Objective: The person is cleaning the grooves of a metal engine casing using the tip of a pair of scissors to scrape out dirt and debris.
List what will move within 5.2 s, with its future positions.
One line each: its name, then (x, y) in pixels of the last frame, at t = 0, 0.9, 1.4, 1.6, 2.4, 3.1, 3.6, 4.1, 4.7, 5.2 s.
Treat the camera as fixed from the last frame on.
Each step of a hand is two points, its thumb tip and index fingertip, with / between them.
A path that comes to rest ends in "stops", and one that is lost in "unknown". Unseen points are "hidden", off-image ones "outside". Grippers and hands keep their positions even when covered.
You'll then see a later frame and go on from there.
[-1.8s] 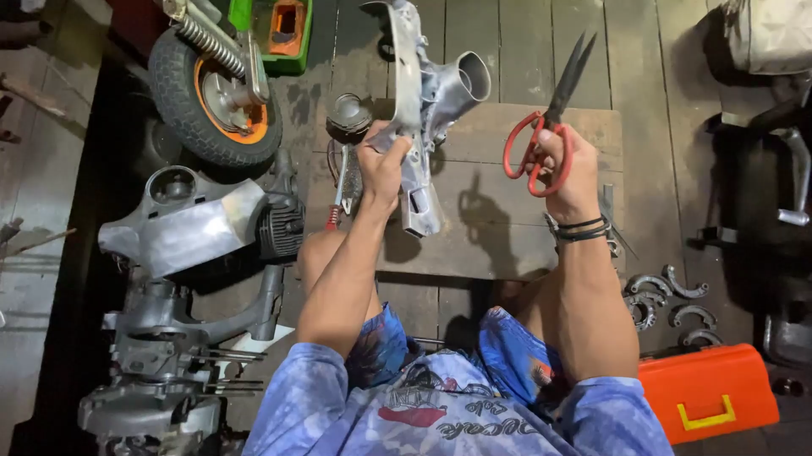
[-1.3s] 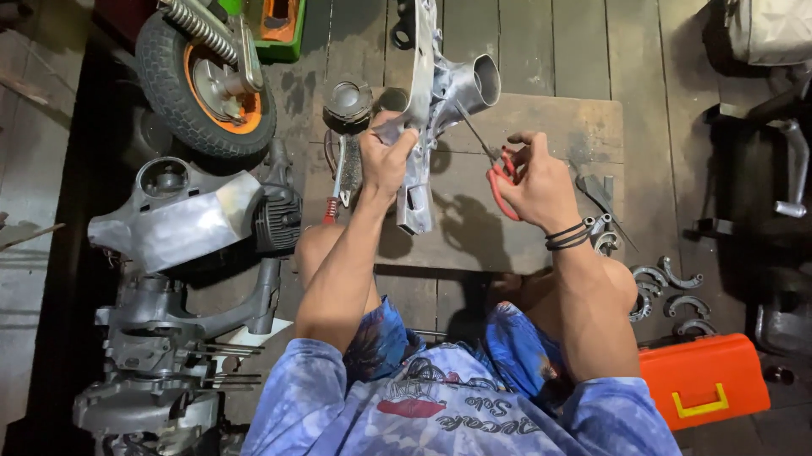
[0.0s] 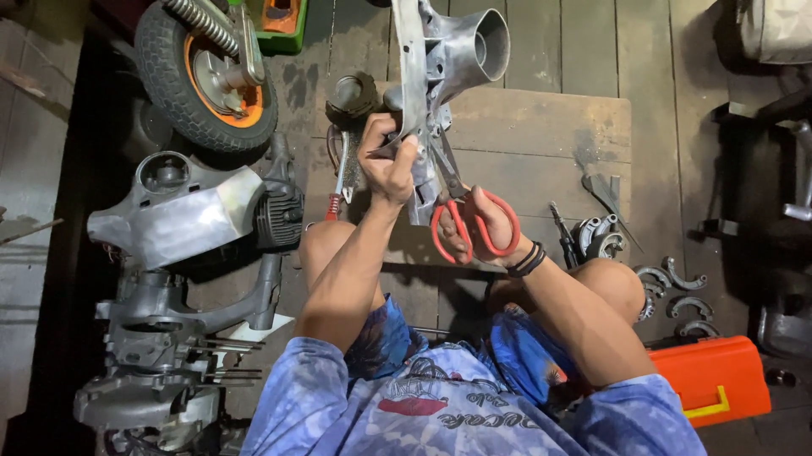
silver cast metal casing: (429, 79) (434, 80) (432, 82) (429, 83) (426, 84) (433, 85) (433, 83) (437, 87) (439, 93) (442, 95)
red-handled scissors: (459, 196) (462, 206) (461, 204) (461, 204) (466, 204) (472, 204) stops
right hand: (479, 195)/(438, 216) (480, 199)/(451, 233) (476, 196)/(441, 201) (475, 198)/(441, 198) (492, 208)/(449, 206) (489, 197)/(449, 194) (492, 182)/(469, 237) (488, 199)/(445, 202) (489, 200)/(452, 197) (489, 206)/(455, 201)

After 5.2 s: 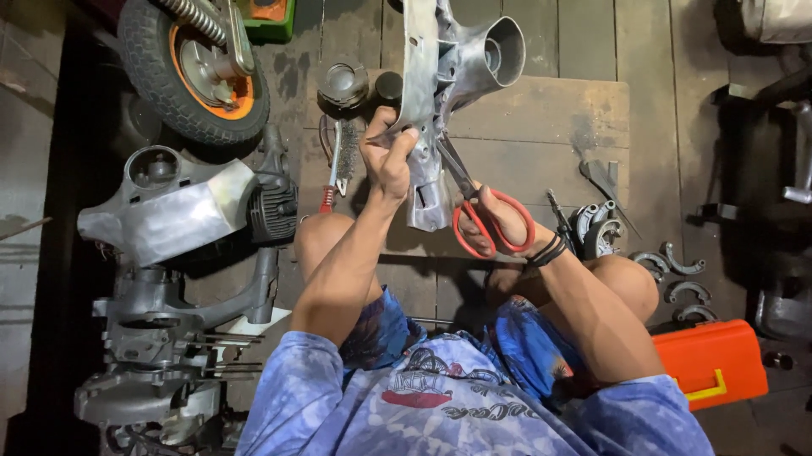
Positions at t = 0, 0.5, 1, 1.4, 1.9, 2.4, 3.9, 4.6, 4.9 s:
silver cast metal casing: (434, 82) (434, 82) (429, 80) (431, 77) (422, 90) (466, 104) (435, 133) (378, 116) (359, 122)
red-handled scissors: (471, 194) (472, 196) (470, 193) (471, 192) (537, 144) (553, 112) (552, 134) (519, 140) (517, 143)
left hand: (415, 134)/(408, 135) (416, 136)/(408, 139) (413, 134)/(407, 134) (414, 133)/(408, 133) (410, 127)/(405, 130) (439, 158)/(431, 158) (404, 133)/(429, 141) (326, 121)/(356, 106) (322, 102)/(335, 101)
right hand: (485, 195)/(450, 191) (487, 192)/(446, 195) (485, 187)/(450, 187) (485, 188)/(457, 194) (512, 146)/(529, 136) (547, 101)/(534, 107) (499, 143)/(546, 122) (498, 139)/(515, 126) (494, 143)/(518, 133)

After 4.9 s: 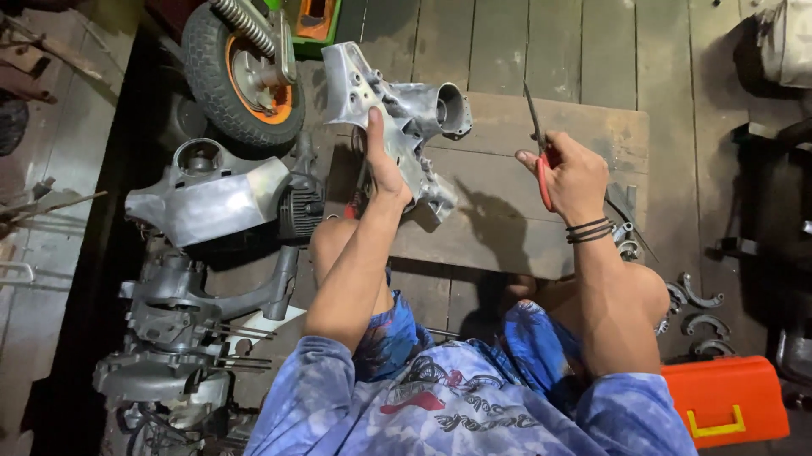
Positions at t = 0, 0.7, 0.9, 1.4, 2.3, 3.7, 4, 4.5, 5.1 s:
silver cast metal casing: (397, 124) (444, 144) stops
red-handled scissors: (542, 155) (482, 194) (483, 195) (475, 192) stops
left hand: (368, 100)/(375, 105) (440, 109)/(412, 141) (444, 111)/(415, 140) (437, 112)/(403, 139) (439, 113)/(407, 137) (439, 119)/(411, 137) stops
right hand: (520, 154)/(543, 146) (481, 200)/(478, 177) (484, 201)/(481, 178) (473, 200)/(470, 173) (478, 203)/(470, 174) stops

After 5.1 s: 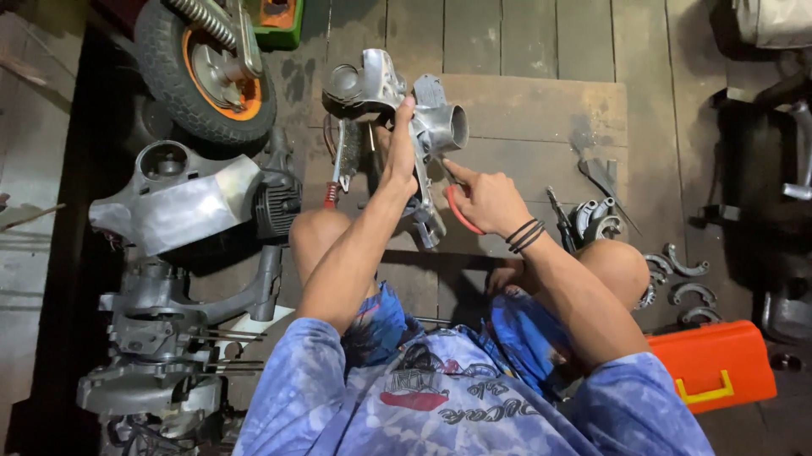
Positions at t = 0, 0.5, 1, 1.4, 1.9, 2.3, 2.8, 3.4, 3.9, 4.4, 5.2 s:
silver cast metal casing: (417, 130) (421, 129) (420, 130) (421, 130) (423, 129) (427, 130) (428, 131) (429, 130) (424, 129) (422, 131) (438, 131)
red-handled scissors: (452, 184) (454, 180) (453, 186) (455, 187) (458, 183) (462, 182) (460, 179) (461, 176) (465, 180) (498, 159) (539, 208)
left hand: (412, 106)/(387, 125) (419, 100)/(385, 127) (422, 103)/(388, 128) (419, 101)/(385, 128) (421, 103)/(388, 127) (428, 102)/(391, 124) (429, 102)/(391, 122) (431, 104)/(394, 123) (423, 101)/(386, 125) (415, 103)/(383, 125) (444, 108)/(393, 117)
right hand: (457, 193)/(448, 163) (458, 189)/(451, 162) (460, 194)/(452, 167) (462, 197)/(454, 169) (463, 193)/(455, 167) (464, 193)/(455, 168) (462, 189)/(457, 163) (467, 187)/(460, 158) (469, 191)/(460, 162) (490, 163)/(490, 131) (534, 214)/(540, 210)

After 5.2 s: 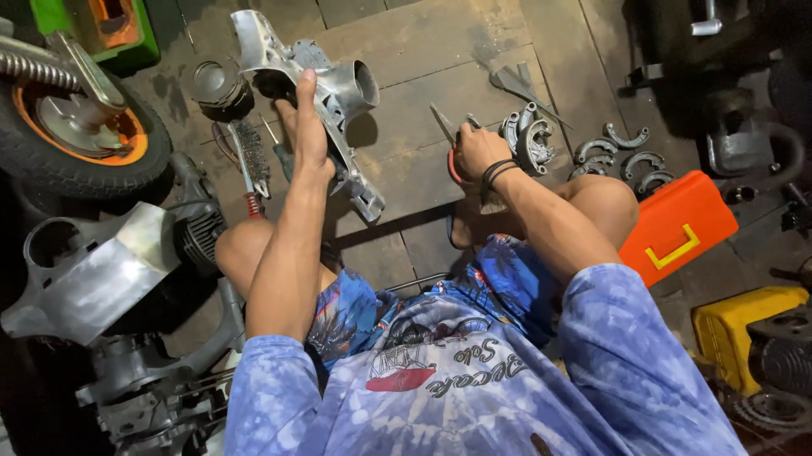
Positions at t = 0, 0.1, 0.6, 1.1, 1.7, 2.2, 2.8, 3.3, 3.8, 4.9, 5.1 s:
silver cast metal casing: (324, 101) (325, 101) (328, 103) (320, 108) (293, 121) (292, 121) (295, 120) (305, 117) stops
red-handled scissors: (454, 144) (450, 144) (422, 161) stops
small gray piece of sandpaper: hidden hidden hidden (441, 67) (342, 129) (334, 130) stops
left hand: (312, 76)/(274, 103) (313, 77)/(276, 101) (315, 80)/(289, 86) (293, 89)/(292, 88) (259, 102)/(272, 106) (264, 97)/(272, 110) (280, 100)/(273, 117) (289, 110)/(295, 125) (290, 105)/(278, 128) stops
right hand: (466, 147)/(470, 141) (461, 149)/(469, 142) (491, 129)/(491, 138) (432, 70)/(441, 68) (341, 141)/(353, 131) (334, 134)/(346, 128) (345, 131)/(351, 128) (344, 131)/(352, 123) (344, 126)/(348, 125) (346, 140)/(350, 118) (348, 130)/(358, 130)

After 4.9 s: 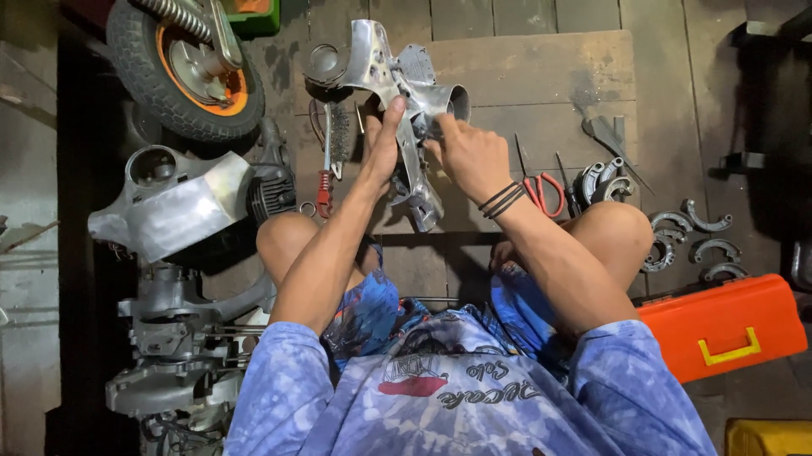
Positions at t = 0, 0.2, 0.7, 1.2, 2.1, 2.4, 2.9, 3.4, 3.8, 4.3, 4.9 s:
left hand: (406, 99)/(375, 116) (404, 100)/(374, 115) (406, 104)/(376, 109) (410, 102)/(382, 110) (417, 104)/(384, 109) (425, 107)/(390, 103) (415, 105)/(380, 106) (419, 110)/(382, 112) (419, 98)/(382, 112) (429, 102)/(385, 114) (433, 107)/(387, 111)
right hand: (432, 145)/(442, 126) (439, 136)/(447, 138) (432, 138)/(441, 135) (441, 133)/(447, 138) (443, 139)/(437, 131) (452, 135)/(456, 137) (456, 120)/(455, 126) (455, 124)/(458, 127) (447, 132)/(451, 134) (446, 135)/(451, 133) (448, 129)/(458, 130)

